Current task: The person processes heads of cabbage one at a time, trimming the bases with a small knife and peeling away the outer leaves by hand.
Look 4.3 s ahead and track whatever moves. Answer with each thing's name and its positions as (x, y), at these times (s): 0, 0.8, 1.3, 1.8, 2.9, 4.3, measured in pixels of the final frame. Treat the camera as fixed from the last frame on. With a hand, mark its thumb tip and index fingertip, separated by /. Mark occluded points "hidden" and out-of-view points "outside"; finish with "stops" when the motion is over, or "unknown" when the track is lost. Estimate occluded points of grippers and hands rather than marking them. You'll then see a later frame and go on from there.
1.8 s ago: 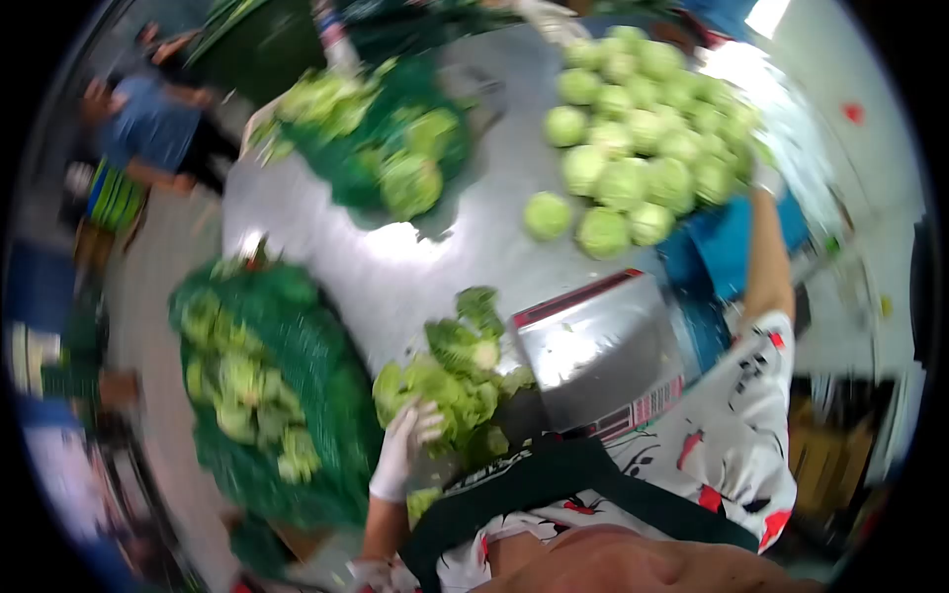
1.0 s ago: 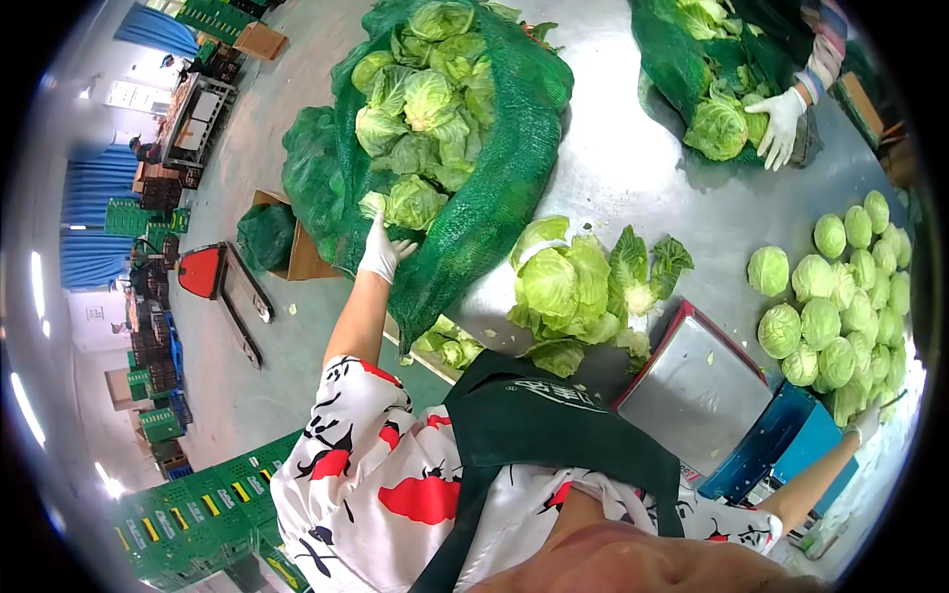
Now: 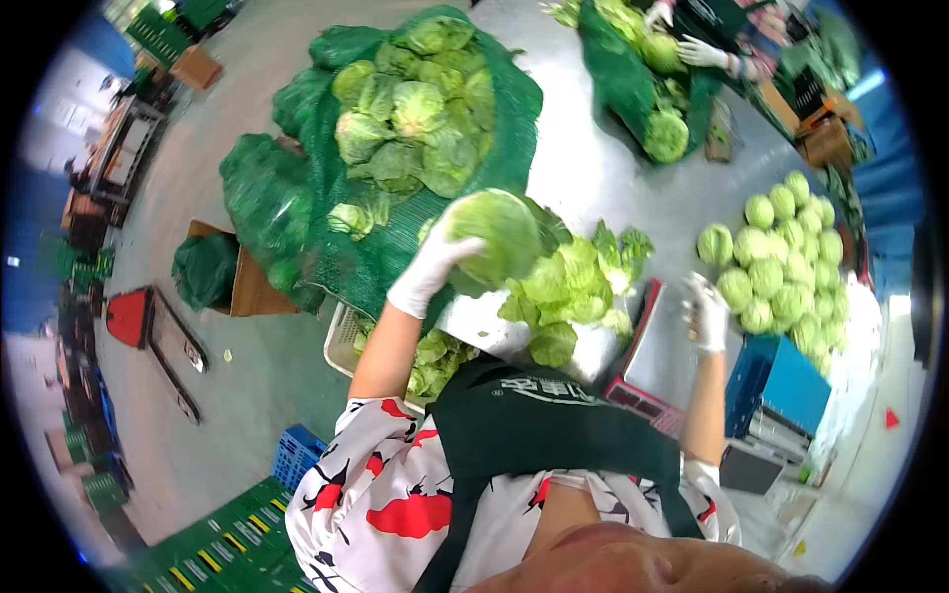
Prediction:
head of cabbage: (494, 237) (577, 286) (574, 288) (550, 306) (529, 290) (539, 298)
left hand: (483, 237)/(482, 197) (580, 317)/(563, 262) (578, 323)/(558, 269) (544, 330)/(538, 278) (536, 320)/(503, 266) (547, 326)/(518, 279)
right hand: (695, 280)/(690, 279) (596, 319)/(602, 319) (603, 301)/(608, 296) (590, 293)/(592, 303) (561, 300)/(567, 275) (577, 289)/(590, 267)

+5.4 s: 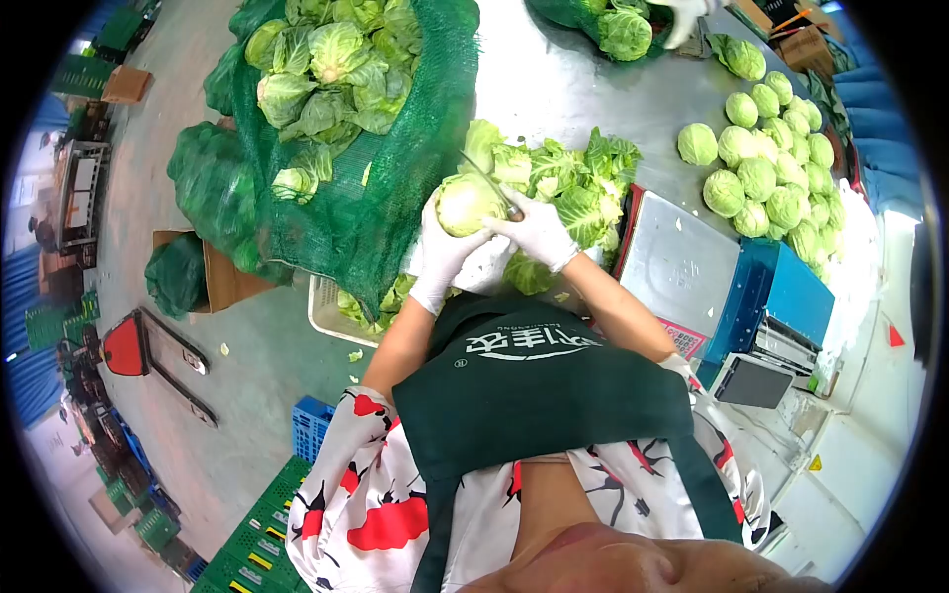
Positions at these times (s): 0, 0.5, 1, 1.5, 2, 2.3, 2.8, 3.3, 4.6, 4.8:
small curved knife: (494, 188) (539, 165) hidden hidden hidden hidden (517, 200) (546, 213) (501, 194) (503, 187)
head of cabbage: (469, 206) (476, 208) (507, 202) (510, 207) (488, 224) (478, 221) (480, 222) (495, 236) (505, 195) (506, 191)
left hand: (488, 228)/(439, 191) (484, 242)/(457, 188) (521, 236)/(476, 174) (528, 236)/(486, 184) (492, 228)/(482, 216) (468, 232)/(471, 206) (485, 248)/(471, 197) (475, 210)/(496, 206) (525, 216)/(506, 184) (525, 211)/(496, 178)
right hand: (489, 224)/(504, 195) (533, 187)/(536, 194) (545, 183)/(542, 187) (523, 200)/(532, 185) (547, 193)/(540, 196) (565, 190)/(559, 195) (507, 210)/(515, 198) (531, 203)/(539, 210) (517, 214)/(530, 180) (519, 209)/(531, 178)

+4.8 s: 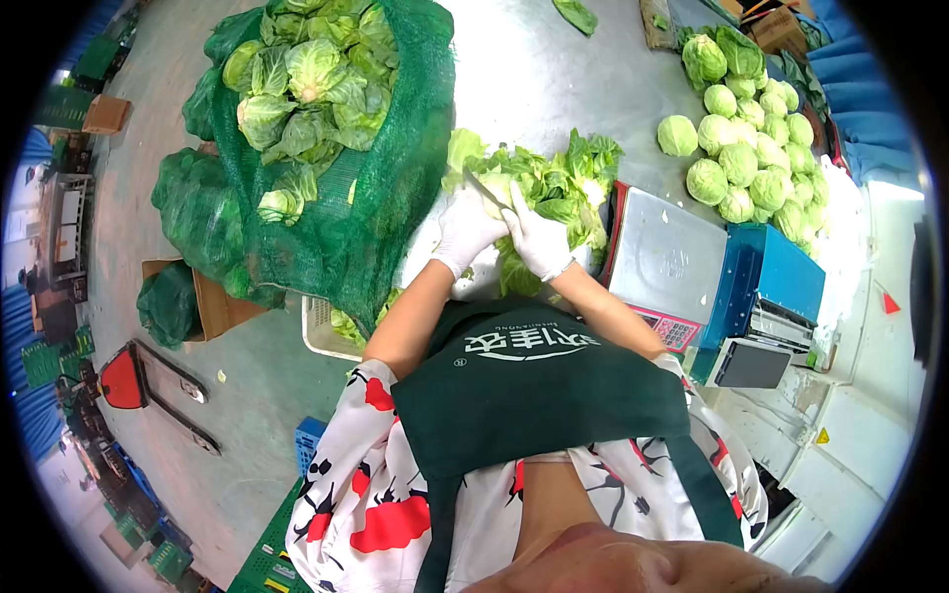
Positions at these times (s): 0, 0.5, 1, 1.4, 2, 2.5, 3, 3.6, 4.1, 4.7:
small curved knife: (488, 194) (541, 172) (555, 187) (544, 180) (583, 206) (818, 216) (717, 179) (553, 152) (426, 273) (433, 280)
head of cabbage: (491, 199) (486, 201) (441, 218) (454, 215) (538, 216) (799, 196) (816, 185) hidden hidden hidden
pile of loose cabbage leaves: (540, 193) (540, 193) (540, 193) (540, 193) (540, 193) (540, 193) (526, 197) (504, 217) (402, 306) (352, 321)
left hand: (511, 217)/(481, 186) (502, 223)/(457, 175) (411, 211)/(441, 200) (425, 224)/(437, 174) (431, 191)/(454, 177) (510, 217)/(488, 172) (610, 212)/(615, 146) (580, 259)/(579, 201) (420, 348)/(419, 307) (346, 349)/(337, 339)
right hand: (506, 215)/(515, 184) (546, 184)/(533, 192) (557, 187)/(546, 193) (532, 205)/(530, 193) (567, 222)/(561, 218) (804, 192)/(801, 204) (813, 176)/(814, 186) (554, 178)/(561, 160) (409, 288)/(416, 265) (431, 312)/(425, 306)

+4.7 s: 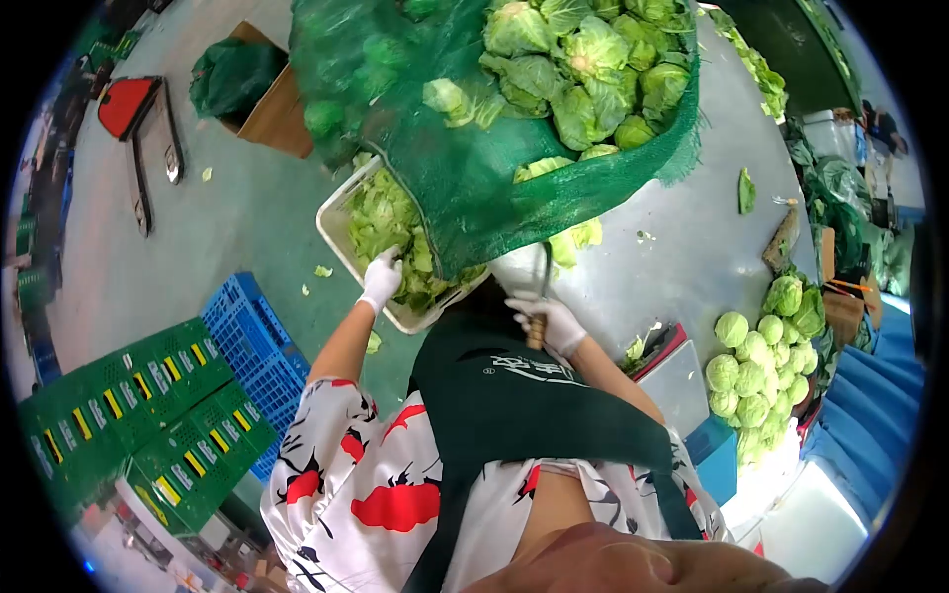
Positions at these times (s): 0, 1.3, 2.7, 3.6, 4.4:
small curved knife: (544, 285) (677, 267) hidden (588, 266) (573, 289)
head of cabbage: hidden (594, 227) (570, 273) (550, 271) (555, 273)
green mesh sack of cabbages: (526, 111) (591, 163) (592, 191) stops
left hand: (398, 261)/(395, 246) (623, 352)/(618, 338) (546, 258)/(533, 232) (547, 297)/(536, 226) (563, 285)/(514, 241)
right hand: (527, 305)/(515, 294) (652, 286)/(646, 280) (579, 294)/(589, 281) (576, 285)/(580, 286) (570, 305)/(577, 305)

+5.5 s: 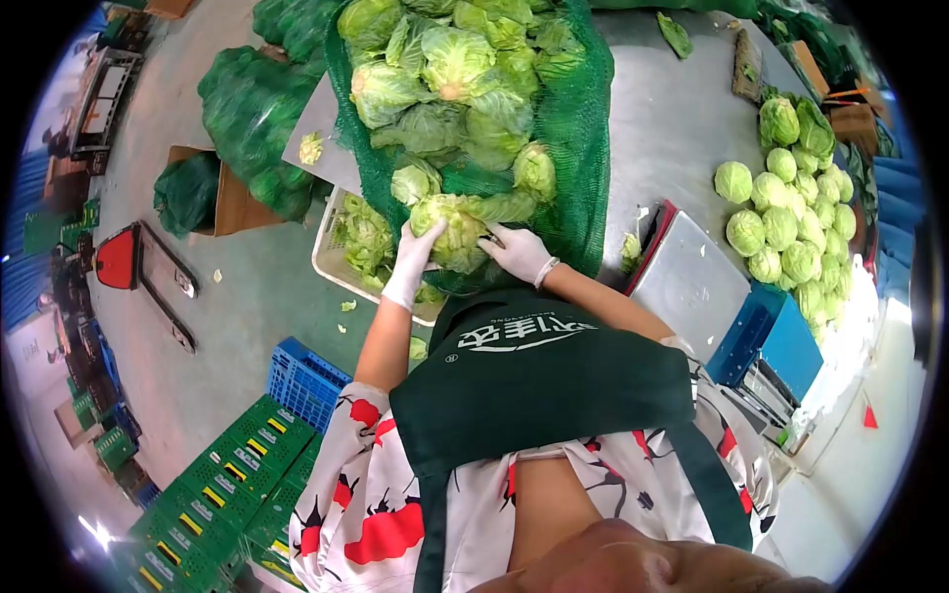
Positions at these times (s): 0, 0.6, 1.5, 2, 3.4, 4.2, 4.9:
head of cabbage: (449, 230) (467, 227) (441, 230) (437, 233) (440, 217) (434, 225) (429, 208)
left hand: (443, 220)/(424, 212) (461, 229)/(450, 206) (426, 233)/(415, 221) (420, 236)/(414, 223) (461, 239)/(403, 207) (446, 243)/(389, 224) (458, 225)/(390, 199)
right hand: (483, 244)/(486, 227) (499, 212)/(508, 200) (451, 220)/(472, 192) (437, 224)/(455, 207) (489, 219)/(503, 213) (446, 201)/(443, 184) (446, 214)/(450, 176)

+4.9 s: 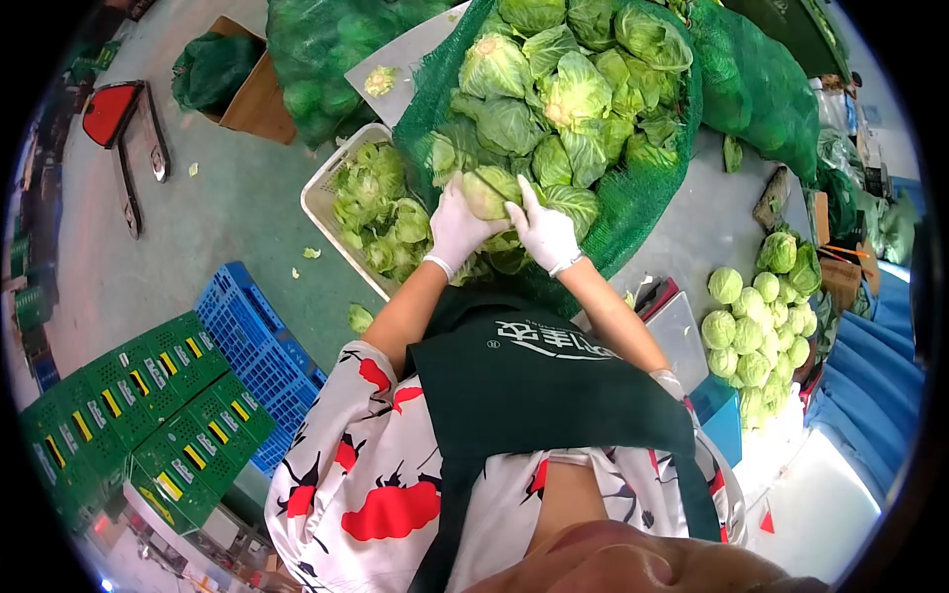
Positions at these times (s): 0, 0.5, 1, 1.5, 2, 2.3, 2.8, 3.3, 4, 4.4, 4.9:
small curved knife: (497, 190) (479, 171) (527, 166) (571, 164) (477, 191) (477, 196) (477, 206) (508, 163) (503, 170) (501, 173) (555, 203)
head of cabbage: (488, 196) (481, 186) (483, 201) (470, 212) (473, 203) (475, 208) (483, 216) (483, 217) (476, 218) (404, 201) (499, 191)
left hand: (509, 224)/(454, 169) (506, 205)/(467, 179) (497, 225)/(441, 181) (483, 234)/(436, 195) (496, 226)/(451, 188) (488, 237)/(433, 192) (479, 247)/(452, 201) (469, 248)/(450, 193) (474, 249)/(462, 189) (361, 210)/(409, 186) (441, 181)/(505, 168)
right hand: (509, 209)/(525, 177) (493, 184)/(502, 158) (506, 172)/(523, 161) (566, 171)/(586, 169) (487, 201)/(494, 168) (515, 168)/(520, 159) (494, 214)/(494, 185) (499, 172)/(516, 161) (511, 180)/(510, 174) (499, 189)/(514, 177) (519, 223)/(549, 160)

